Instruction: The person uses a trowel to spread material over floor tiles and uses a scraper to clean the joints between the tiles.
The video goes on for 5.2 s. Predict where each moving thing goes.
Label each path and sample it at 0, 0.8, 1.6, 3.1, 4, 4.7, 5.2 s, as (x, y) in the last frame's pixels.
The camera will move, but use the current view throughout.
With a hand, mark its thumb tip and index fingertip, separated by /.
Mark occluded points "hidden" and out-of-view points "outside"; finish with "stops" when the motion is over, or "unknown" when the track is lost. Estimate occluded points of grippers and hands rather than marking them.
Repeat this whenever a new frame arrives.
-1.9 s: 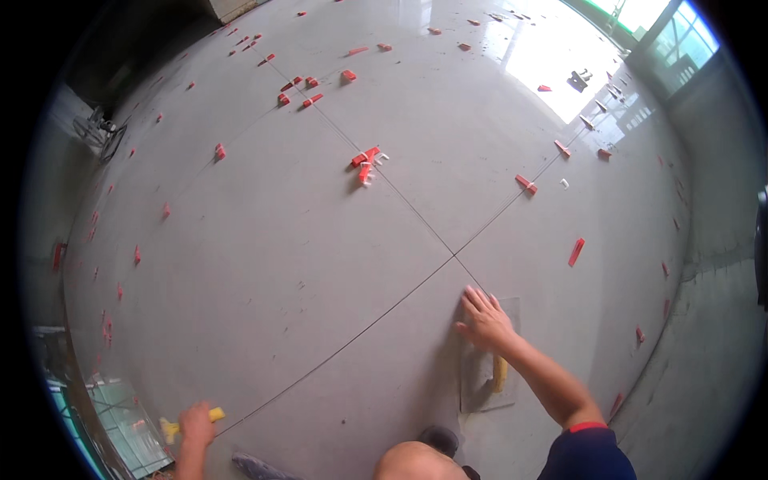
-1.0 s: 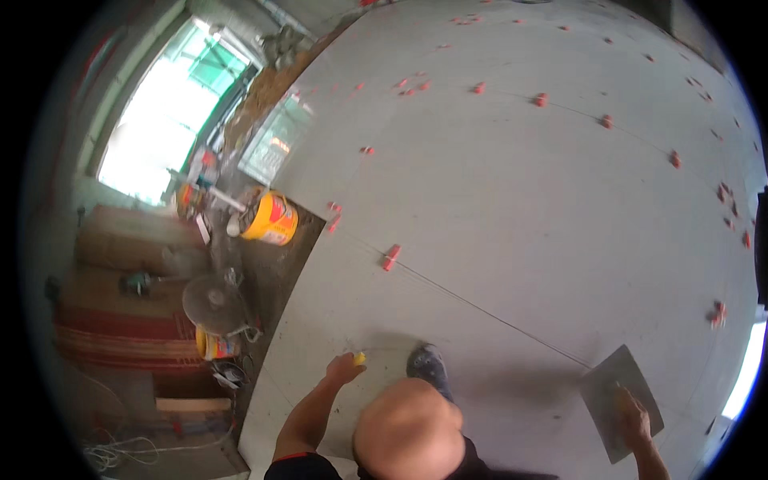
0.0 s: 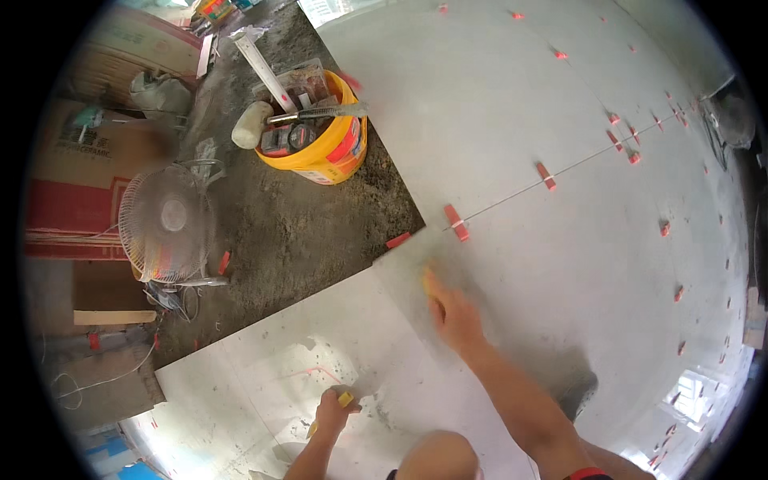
flat metal trowel with yellow handle: (430, 286) (452, 267) (534, 227) (628, 315) (666, 311) (644, 311) (598, 227)
yellow scraper: (340, 402) (337, 407) (342, 396) (404, 348) (561, 218) (583, 230) (569, 180)
left hand: (359, 406)/(342, 394) (355, 408)/(342, 399) (338, 391)/(342, 386) (415, 353)/(404, 349) (570, 242)/(570, 230) (599, 256)/(605, 251) (595, 200)/(597, 185)
right hand: (438, 304)/(436, 280) (446, 292)/(455, 279) (527, 243)/(531, 234) (621, 323)/(623, 311) (657, 317)/(656, 321) (637, 329)/(638, 314) (601, 234)/(600, 239)

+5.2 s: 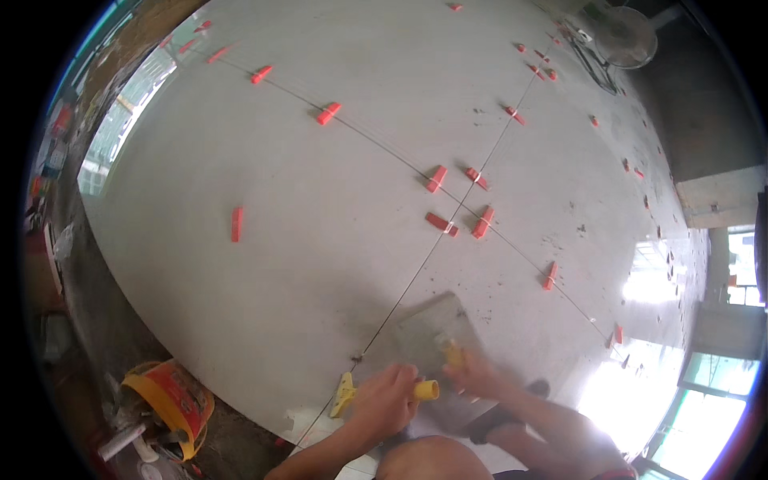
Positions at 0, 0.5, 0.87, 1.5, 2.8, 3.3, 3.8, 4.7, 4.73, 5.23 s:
flat metal trowel with yellow handle: (449, 356) (405, 319) (448, 266) (431, 268) (477, 315) stops
yellow scraper: (374, 394) (333, 382) (356, 388) (363, 378) (431, 344) (425, 303) (433, 291) (386, 307) (380, 316) (375, 317)
left hand: (418, 388)/(415, 374) (347, 354)/(331, 354) (372, 368)/(356, 367) (378, 365)/(365, 362) (465, 381)/(477, 356) (323, 399)/(296, 389) (317, 416)/(286, 412) (306, 406)/(279, 399) stops
right hand: (453, 365)/(458, 355) (400, 317)/(405, 327) (441, 282)/(452, 278) (437, 280)/(447, 270) (455, 372)/(435, 360) (453, 310)/(436, 298) (464, 297)/(444, 284) (413, 307)/(394, 305) (406, 315)/(387, 314) (407, 308)/(387, 307)

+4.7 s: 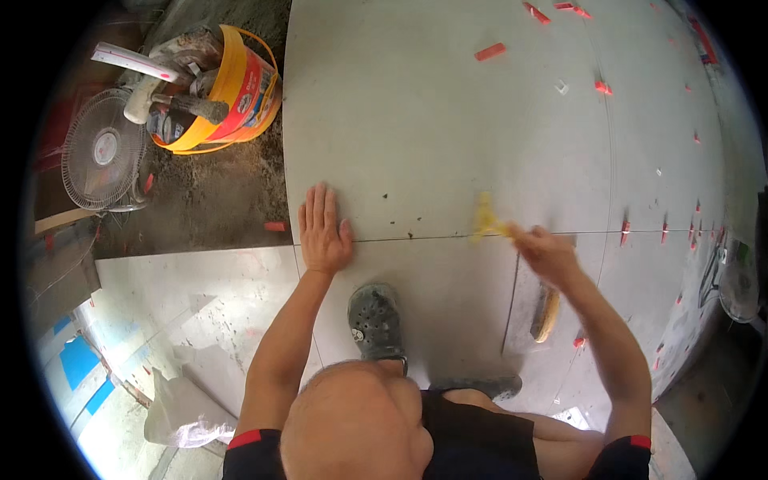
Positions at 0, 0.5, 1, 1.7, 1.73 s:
yellow scraper: (497, 224) (495, 220) (512, 249) (516, 235) (510, 236)
right hand: (515, 245)/(505, 229) (523, 242)/(514, 224) (536, 268)/(530, 274) (533, 265)/(529, 239) (533, 266)/(529, 241)

